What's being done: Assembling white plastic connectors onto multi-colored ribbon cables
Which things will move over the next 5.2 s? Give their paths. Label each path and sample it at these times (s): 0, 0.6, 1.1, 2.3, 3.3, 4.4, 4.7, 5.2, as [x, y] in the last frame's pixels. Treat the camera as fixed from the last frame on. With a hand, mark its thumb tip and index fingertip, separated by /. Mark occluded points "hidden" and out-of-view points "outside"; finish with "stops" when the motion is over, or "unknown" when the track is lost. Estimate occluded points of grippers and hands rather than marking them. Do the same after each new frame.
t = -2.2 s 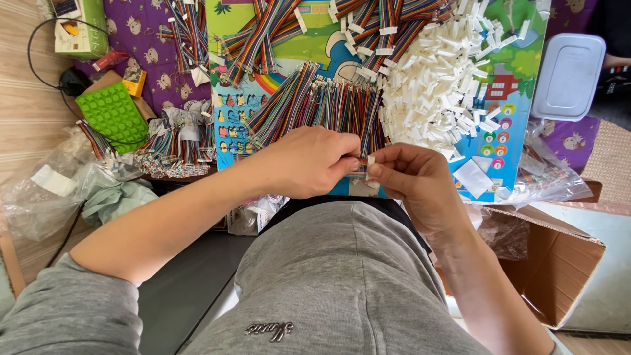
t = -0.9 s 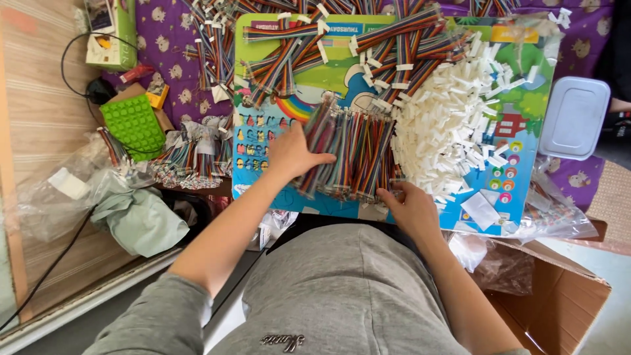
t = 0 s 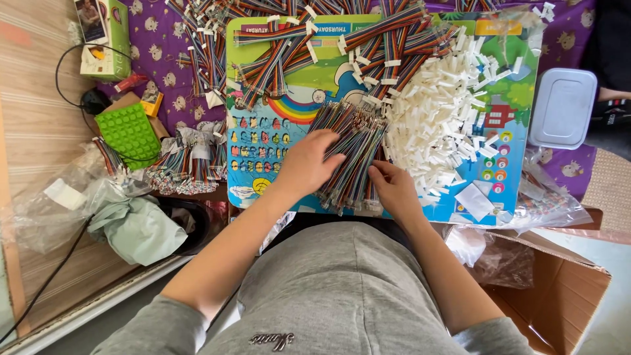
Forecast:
pile of rainbow ribbon cables: [350, 156] [327, 163] stops
rainbow ribbon cable: hidden hidden hidden [379, 124] [345, 161] [337, 203] [333, 205] [326, 206]
handful of white connectors: hidden hidden [440, 103] [379, 203] [399, 217] [406, 191] [400, 192] [398, 195]
left hand: [343, 155]/[340, 136] [319, 164]/[319, 168] [298, 167]/[297, 166] [347, 184]/[356, 168] [335, 105]/[350, 111] [378, 178]/[377, 181] [376, 178]/[375, 181] [376, 182]/[373, 186]
right hand: [372, 170]/[372, 164] [411, 113]/[435, 87] [421, 98]/[425, 103] [363, 171]/[356, 183] [362, 208]/[363, 222] [390, 149]/[379, 158] [365, 153]/[363, 163] [374, 152]/[371, 165]

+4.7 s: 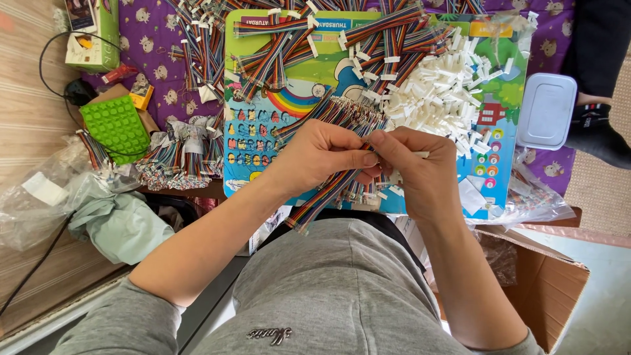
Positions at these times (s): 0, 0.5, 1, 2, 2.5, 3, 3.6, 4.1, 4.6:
rainbow ribbon cable: [333, 187] [325, 189] [322, 186] [315, 186] [315, 180] [314, 180] [315, 182] [339, 152] [304, 133]
handful of white connectors: [400, 174] [398, 178] [399, 177] [412, 182] [414, 184] [409, 174] [397, 180] [406, 175] [400, 178]
white plastic connector: hidden hidden hidden [375, 173] [376, 174] [374, 168] [367, 175] [382, 157] [377, 154]
left hand: [376, 160]/[375, 164] [376, 163]/[373, 169] [368, 167]/[371, 172] [362, 187]/[365, 191] [361, 184]/[363, 189] [359, 180]/[362, 189] [353, 179]/[351, 197] [364, 165]/[361, 148] [366, 163]/[357, 158]
right hand: [366, 134]/[364, 145] [374, 135]/[371, 149] [391, 158]/[372, 136] [380, 185]/[375, 171] [383, 185]/[378, 172] [373, 176]/[376, 167] [362, 184]/[368, 174] [379, 163]/[383, 159] [378, 159]/[375, 158]

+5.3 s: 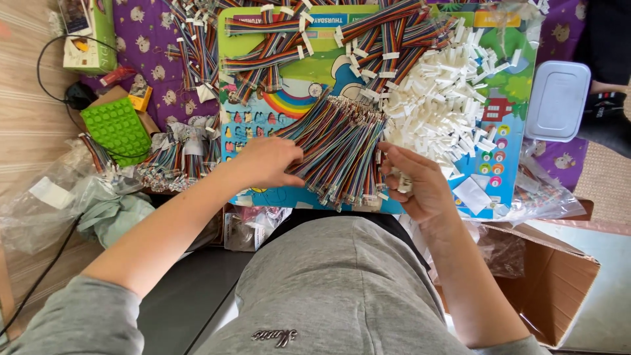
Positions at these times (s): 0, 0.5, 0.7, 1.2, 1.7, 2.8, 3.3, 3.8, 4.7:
rainbow ribbon cable: hidden [328, 174] [357, 159] [374, 136] [361, 138] [353, 149] [349, 197] [343, 185] [326, 188]
handful of white connectors: [403, 182] [364, 200] [388, 215] [389, 222] [392, 206] [400, 208] [416, 172] [419, 169] [404, 173]
left hand: [303, 182]/[295, 167] [346, 184]/[350, 154] [335, 150]/[340, 156] [367, 189]/[383, 179] [373, 150]/[380, 149] [358, 102]/[368, 104] [387, 171]/[387, 172] [393, 153]/[397, 162] [373, 168]/[379, 166]
right hand: [392, 150]/[381, 147] [343, 169]/[335, 184] [366, 187]/[360, 198] [366, 192]/[371, 205] [363, 202]/[366, 216] [365, 211]/[359, 217] [384, 135]/[378, 141] [393, 125]/[390, 128] [415, 149]/[367, 132]

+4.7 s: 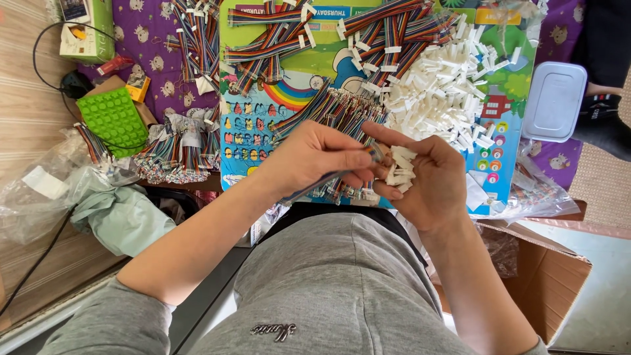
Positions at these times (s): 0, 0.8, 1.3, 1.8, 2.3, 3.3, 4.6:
rainbow ribbon cable: [323, 180] [311, 183] [311, 180] [311, 180] [312, 186] [334, 160] [281, 41]
handful of white connectors: [400, 168] [414, 186] [416, 184] [408, 178] [406, 179] [405, 174] [397, 186]
white plastic connector: hidden [382, 170] [380, 175] [377, 173] [377, 170] [380, 158] [300, 78]
left hand: [370, 161]/[376, 160] [363, 186]/[365, 186] [364, 184]/[368, 188] [363, 185]/[365, 188] [363, 179]/[370, 191] [366, 154]/[358, 168] [320, 185]/[324, 171]
right hand: [412, 144]/[364, 126] [388, 177]/[381, 163] [386, 182]/[379, 168] [378, 178]/[380, 168] [375, 177]/[380, 167] [376, 164]/[379, 161] [388, 153]/[374, 162]

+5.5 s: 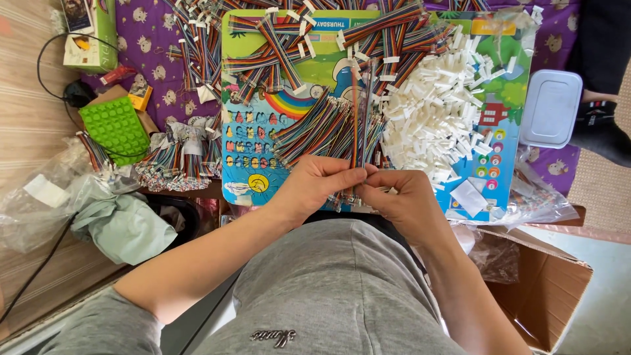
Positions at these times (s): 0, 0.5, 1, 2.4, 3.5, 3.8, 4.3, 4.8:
rainbow ribbon cable: [361, 123] [367, 138] [343, 180] [321, 190] [308, 197] stops
handful of white connectors: [390, 190] [398, 197] hidden [404, 193] [413, 199] [411, 199] [408, 192] [405, 192]
left hand: [365, 171]/[371, 171] [380, 167]/[382, 165] [374, 129]/[379, 137] [366, 177]/[367, 186] [362, 203]/[362, 208] [361, 201]/[362, 204] stops
right hand: [359, 189]/[358, 191] [363, 198]/[362, 199] [381, 176]/[378, 183] [378, 179]/[371, 176] [383, 199]/[378, 182] [382, 199]/[378, 181] [372, 194]/[374, 183] [368, 191]/[371, 182]

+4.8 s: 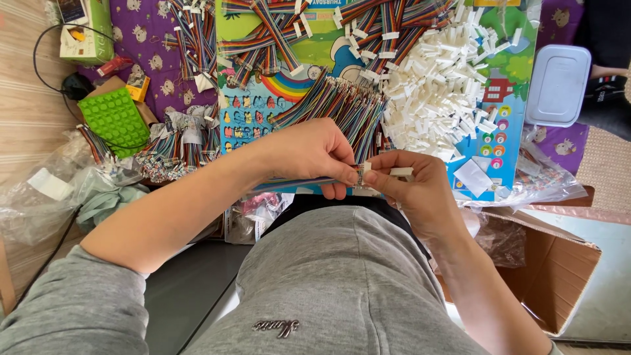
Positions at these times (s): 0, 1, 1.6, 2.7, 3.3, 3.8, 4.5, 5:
rainbow ribbon cable: [301, 181] [314, 169] [343, 150] [333, 150] [269, 56] stops
rainbow ribbon cable: hidden hidden hidden hidden hidden [360, 107] [362, 96] [343, 110]
handful of white connectors: [401, 174] [403, 171] [406, 168] [392, 173] [408, 172] [373, 194] [383, 197] [391, 180]
white plastic connector: [367, 169] [370, 163] [373, 156] [362, 155] [301, 34] stops
left hand: [355, 180]/[357, 187] [358, 168]/[355, 189] [355, 160]/[342, 177] [348, 159]/[345, 164] [308, 181]/[327, 146] [335, 157]/[334, 146] [369, 162]/[377, 148] [352, 97]/[363, 98]
right hand: [363, 174]/[366, 165] [363, 171]/[367, 164] [370, 165]/[375, 156] [361, 165]/[363, 160] [404, 136]/[389, 146] [352, 167]/[343, 172] [362, 168]/[360, 177] [361, 176]/[359, 184]

